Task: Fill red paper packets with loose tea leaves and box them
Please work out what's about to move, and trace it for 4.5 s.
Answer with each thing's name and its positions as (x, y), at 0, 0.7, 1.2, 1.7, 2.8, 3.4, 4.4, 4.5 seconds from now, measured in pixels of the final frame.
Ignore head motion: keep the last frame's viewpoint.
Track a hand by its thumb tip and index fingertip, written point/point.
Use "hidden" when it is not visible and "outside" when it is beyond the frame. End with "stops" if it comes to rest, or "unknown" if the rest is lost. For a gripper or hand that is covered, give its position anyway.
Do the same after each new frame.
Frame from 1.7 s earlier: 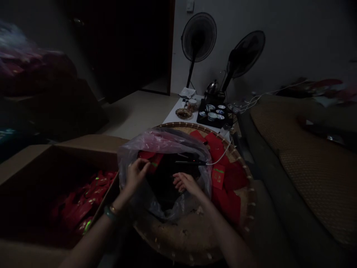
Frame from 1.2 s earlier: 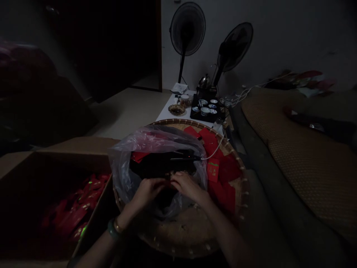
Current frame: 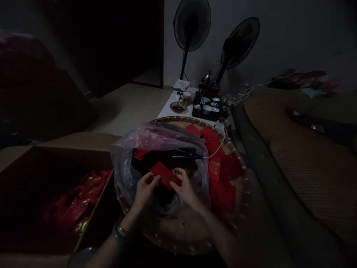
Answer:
red paper packet: (165, 176) (169, 189) (168, 189) (168, 185) (165, 180) (151, 177) hidden hidden
left hand: (162, 177)/(160, 177) (166, 184)/(167, 181) (166, 185)/(169, 183) (162, 188)/(165, 183) (163, 184)/(169, 172) (156, 179)/(153, 166) (150, 184)/(153, 175) (146, 183)/(150, 176)
right hand: (172, 179)/(176, 169) (173, 179)/(170, 169) (171, 180)/(172, 181) (169, 188)/(166, 185) unknown

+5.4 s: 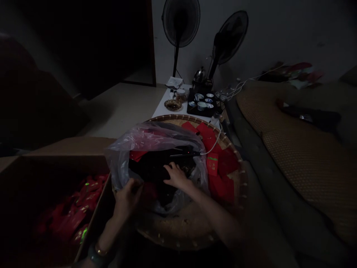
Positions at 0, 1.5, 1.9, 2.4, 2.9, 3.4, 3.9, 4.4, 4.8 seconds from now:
red paper packet: (147, 191) (160, 180) (159, 180) (161, 179) (162, 180) (160, 180) (156, 181) stops
handful of dark tea leaves: hidden (171, 177) (171, 179) (169, 178) (169, 180) (168, 181) (166, 185) stops
left hand: (142, 185)/(143, 186) (162, 177)/(161, 170) (160, 178)/(162, 169) (162, 180)/(164, 171) (162, 181)/(165, 173) (160, 180)/(163, 171) (157, 180)/(159, 172) (156, 181)/(159, 174) (156, 183)/(158, 175)
right hand: (165, 181)/(163, 170) (173, 183)/(169, 172) (171, 186)/(165, 175) (170, 182)/(164, 176) (169, 184)/(166, 181) (167, 187)/(164, 182) (166, 195)/(161, 181) (168, 182)/(163, 179) (165, 187)/(158, 182)

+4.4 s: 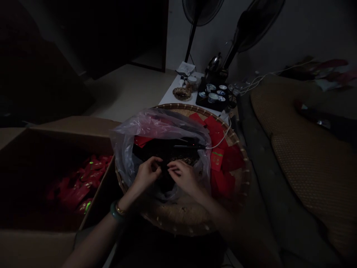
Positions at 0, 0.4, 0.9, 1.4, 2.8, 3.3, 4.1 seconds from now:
red paper packet: (158, 168) (157, 170) (157, 169) (156, 170) (167, 169) (170, 176) (169, 180)
left hand: (159, 169)/(162, 162) (159, 171)/(162, 163) (159, 171)/(161, 163) (158, 170)/(162, 163) (162, 168)/(163, 158) (168, 183)/(175, 166) (170, 191)/(178, 179)
right hand: (171, 171)/(166, 167) (167, 175)/(162, 170) (166, 180)/(162, 166) (169, 177)/(164, 170) (173, 173)/(171, 175) (175, 170)/(171, 169) (177, 170)/(176, 170)

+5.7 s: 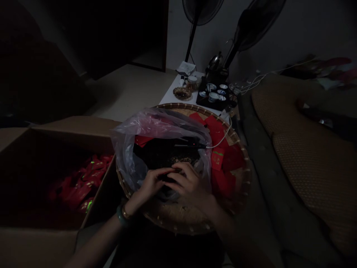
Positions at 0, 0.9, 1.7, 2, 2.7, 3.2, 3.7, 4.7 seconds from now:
left hand: (169, 180)/(174, 171) (166, 166)/(167, 170) (166, 168)/(165, 163) (169, 170)/(171, 169) (167, 167)/(169, 168) (167, 169)/(169, 169) (166, 168)/(167, 172) (170, 171)/(171, 172)
right hand: (169, 182)/(168, 178) (168, 179)/(170, 170) (173, 173)/(173, 171) (169, 182)/(166, 175) (172, 177)/(173, 170) (174, 173)/(175, 170) (173, 175)/(174, 178) (174, 171)/(175, 174)

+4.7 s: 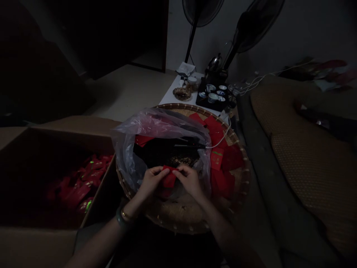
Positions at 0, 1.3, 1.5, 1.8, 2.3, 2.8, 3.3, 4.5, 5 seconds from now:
red paper packet: (168, 180) (171, 166) (171, 166) (175, 162) (182, 161) (181, 161) (182, 161) (176, 166) (172, 168)
left hand: (170, 170)/(170, 172) (178, 165)/(176, 163) (178, 164)/(175, 161) (182, 160)/(179, 158) (189, 157)/(186, 156) (188, 159)/(185, 158) (189, 156)/(185, 155) (178, 153)/(177, 153) (171, 154)/(173, 153)
right hand: (174, 170)/(174, 173) (185, 149)/(183, 138) (187, 147)/(185, 137) (190, 153)/(186, 143) (188, 152)/(185, 147) (188, 153)/(186, 146) (187, 152)/(185, 147) (183, 145)/(182, 143) (176, 160)/(176, 159)

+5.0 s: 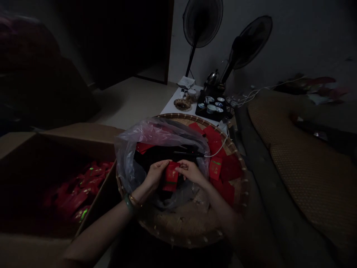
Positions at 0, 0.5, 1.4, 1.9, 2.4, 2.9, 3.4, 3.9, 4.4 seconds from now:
red paper packet: (171, 176) (98, 158) hidden hidden hidden hidden hidden hidden hidden
red paper packet: hidden (139, 149) (168, 156) (174, 172) (174, 175) (177, 171) (175, 171) (171, 176) (160, 169)
left hand: (170, 161)/(172, 161) (163, 163)/(164, 162) (162, 155)/(163, 155) (170, 168)/(169, 168) (171, 169)/(169, 171) (168, 171)/(170, 168) (165, 174)/(168, 163) (169, 182)/(174, 170) (160, 174)/(162, 158)
right hand: (176, 168)/(175, 167) (148, 156)/(145, 151) (179, 161)/(182, 149) (179, 167)/(177, 157) (179, 167)/(177, 161) (177, 173)/(175, 171) (179, 174)/(173, 170) (171, 167)/(161, 173) (180, 169)/(181, 159)

